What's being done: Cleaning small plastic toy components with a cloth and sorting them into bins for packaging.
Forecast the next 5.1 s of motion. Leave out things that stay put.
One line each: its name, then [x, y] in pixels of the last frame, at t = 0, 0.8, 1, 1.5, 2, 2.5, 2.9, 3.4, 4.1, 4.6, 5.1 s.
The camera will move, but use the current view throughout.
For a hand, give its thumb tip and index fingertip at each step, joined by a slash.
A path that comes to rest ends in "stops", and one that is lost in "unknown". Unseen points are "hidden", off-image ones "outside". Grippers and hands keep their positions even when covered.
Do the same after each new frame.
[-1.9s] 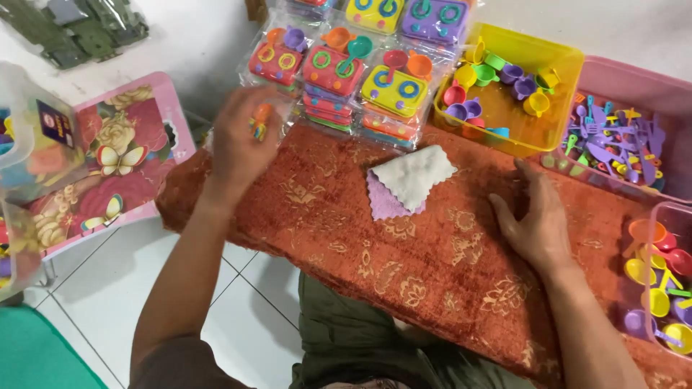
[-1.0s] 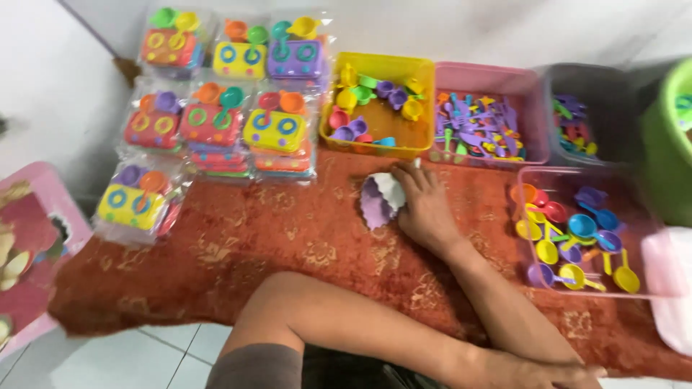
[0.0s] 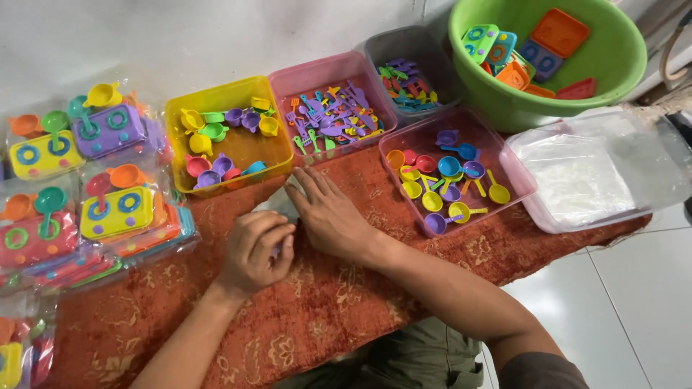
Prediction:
purple and white cloth: [279, 216] [293, 200] [293, 199] [286, 215] [259, 224] [271, 221] [279, 216] [275, 208] [283, 185] [256, 199] [237, 199]
blue toy stove with purple burners: [501, 50] [501, 50] [501, 50] [501, 50] [483, 54] [519, 17] [251, 206] [211, 243] [220, 199] [214, 225] [198, 223]
left hand: [291, 241]/[292, 223] [302, 228]/[295, 196] [303, 227]/[296, 194] [292, 223]/[286, 205] [233, 210]/[240, 213] [248, 209]/[245, 203] [237, 201]/[251, 191] [270, 213]/[253, 192] [267, 219]/[244, 182] [232, 203]/[255, 202] [211, 196]/[236, 182]
right hand: [303, 214]/[287, 189] [513, 83]/[509, 60] [506, 79]/[510, 56] [503, 99]/[508, 74] [504, 70]/[513, 68] outside [279, 203]/[290, 194] [272, 230]/[268, 183] [274, 227]/[281, 191] [252, 267]/[238, 213] [247, 260]/[231, 203]

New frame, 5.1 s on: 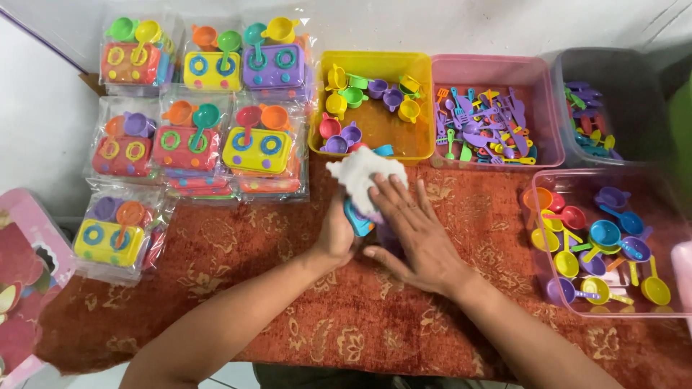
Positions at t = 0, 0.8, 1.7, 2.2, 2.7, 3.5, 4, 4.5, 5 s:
purple and white cloth: [368, 184] [353, 196] [351, 203] [343, 214] [375, 189] [379, 199] [351, 223] [358, 200] [363, 194]
blue toy stove with purple burners: [360, 214] hidden hidden [381, 206] [368, 225] [361, 223] [382, 201] [354, 219] [350, 214]
left hand: [351, 175]/[378, 168] [343, 181]/[390, 170] [365, 181]/[371, 164] [347, 181]/[388, 177] [364, 218]/[367, 184] [370, 184]/[395, 190] [353, 173]/[392, 176] [341, 171]/[378, 178] [336, 170]/[368, 172]
right hand: [362, 252]/[368, 189] [344, 267]/[358, 193] [345, 265]/[348, 208] [342, 285]/[341, 215] [353, 284]/[369, 192] [352, 261]/[380, 188] [387, 263]/[345, 234] [370, 251]/[360, 205] [367, 250]/[360, 202]

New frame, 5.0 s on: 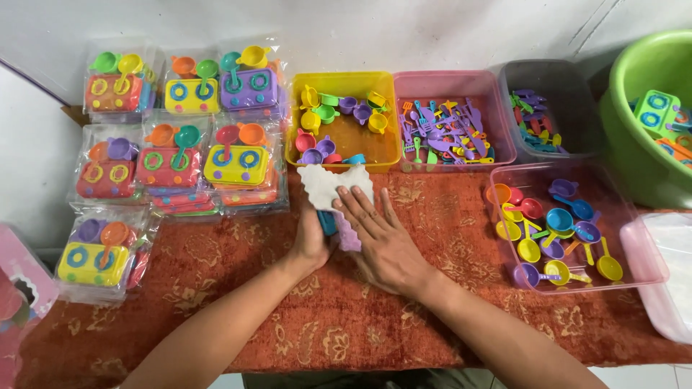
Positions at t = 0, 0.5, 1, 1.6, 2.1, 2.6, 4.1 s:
purple and white cloth: [336, 198] [348, 212] [341, 203] [333, 207] [334, 204] [343, 196] [358, 207]
blue toy stove with purple burners: [328, 219] [321, 207] [331, 220] hidden hidden [329, 220] [348, 219]
left hand: [311, 178]/[341, 179] [291, 173]/[324, 167] [331, 202]/[336, 181] [311, 189]/[332, 184] [308, 188]/[325, 178] [328, 196]/[344, 189] [345, 208]/[352, 179]
right hand: [344, 250]/[333, 204] [367, 231]/[350, 214] [344, 254]/[337, 205] [335, 262]/[322, 219] [338, 258]/[325, 215] [327, 262]/[336, 197] [341, 249]/[354, 189]

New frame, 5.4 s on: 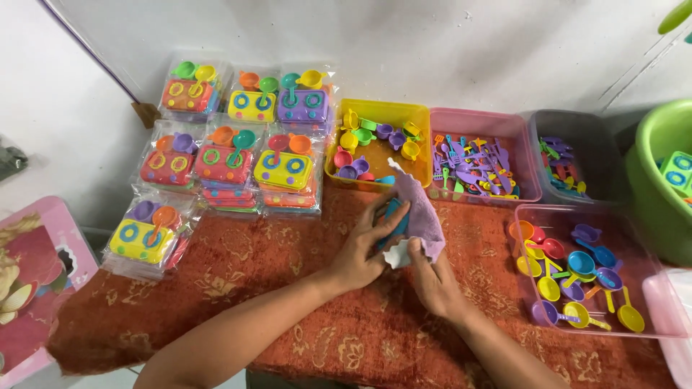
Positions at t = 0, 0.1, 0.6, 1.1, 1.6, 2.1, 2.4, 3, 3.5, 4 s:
purple and white cloth: [416, 214] [416, 215] [415, 217] [399, 222] [398, 220] [404, 220] [418, 208] [403, 223] [395, 223] [387, 225]
blue toy stove with purple burners: [394, 219] [391, 219] [395, 214] [384, 223] [381, 219] [390, 227] [403, 217] [386, 218] [380, 220] [373, 223]
left hand: [401, 237]/[407, 197] [400, 234]/[398, 191] [396, 230]/[395, 190] [385, 213]/[391, 187] [378, 207]/[382, 182] [394, 223]/[396, 193] [400, 235]/[408, 200] [397, 235]/[399, 198] [387, 221]/[399, 196] [381, 217]/[386, 185]
right hand: [411, 238]/[390, 244] [417, 233]/[393, 242] [415, 242]/[396, 242] [385, 254]/[394, 207] [382, 254]/[390, 211] [386, 249]/[394, 208] [399, 241]/[390, 239] [385, 252]/[389, 228] [379, 267]/[401, 207] [374, 268]/[384, 207]

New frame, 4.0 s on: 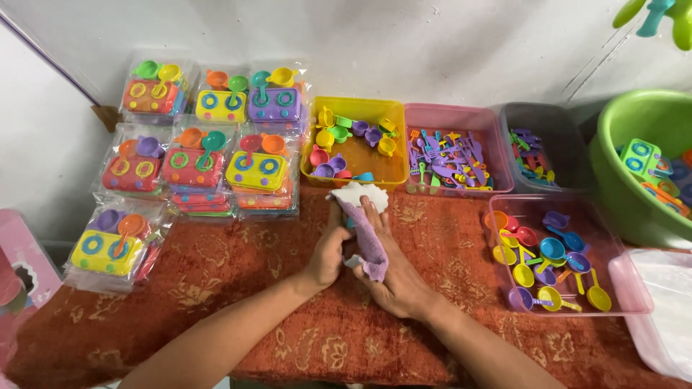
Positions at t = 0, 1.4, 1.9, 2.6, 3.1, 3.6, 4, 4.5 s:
purple and white cloth: [363, 225] [365, 216] [374, 216] [356, 227] [389, 157] [369, 100] [367, 95] [365, 88]
blue toy stove with purple burners: [350, 224] [349, 231] [356, 228] [361, 187] [366, 147] [349, 106] [337, 90] [336, 90]
left hand: [357, 217]/[362, 185] [344, 208]/[366, 198] [346, 217]/[363, 200] [344, 195]/[366, 213] [354, 102]/[384, 124] [338, 50]/[366, 46] [306, 47]/[352, 46] [303, 57]/[343, 53]
right hand: [352, 270]/[361, 207] [350, 255]/[358, 205] [358, 248]/[371, 200] [343, 268]/[344, 215] [393, 178]/[380, 153] [365, 116]/[359, 75] [365, 115]/[360, 77] [356, 118]/[351, 77]

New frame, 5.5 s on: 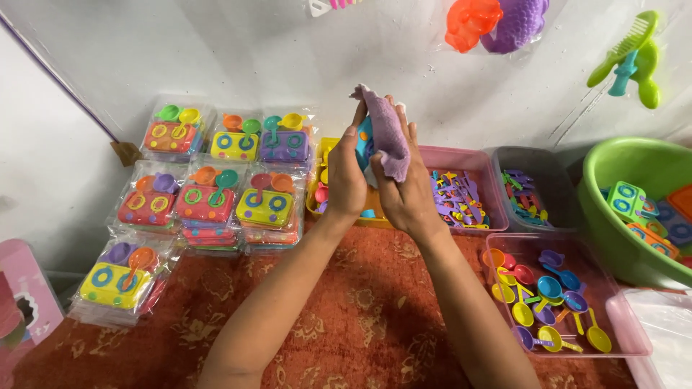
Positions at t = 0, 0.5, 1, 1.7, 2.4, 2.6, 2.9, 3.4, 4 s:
purple and white cloth: [386, 132] [394, 126] [418, 128] [412, 128] [361, 137] [364, 141] [374, 136] [377, 143] [356, 149]
blue toy stove with purple burners: [364, 142] [377, 141] [389, 140] [385, 130] [346, 150] [350, 149] [356, 144] [349, 134] hidden
left hand: [350, 121]/[370, 102] [384, 143]/[389, 100] [391, 158]/[390, 108] [379, 157]/[376, 103] [341, 115]/[360, 107] [346, 121]/[364, 127] [352, 116]/[366, 98] [330, 115]/[343, 82] [333, 117]/[343, 90]
right hand: [371, 156]/[383, 113] [382, 150]/[369, 149] [408, 143]/[416, 158] [394, 151]/[404, 169] [357, 168]/[350, 127] [359, 166]/[353, 128] [362, 160]/[365, 120] [373, 164]/[371, 118] [343, 176]/[340, 135]

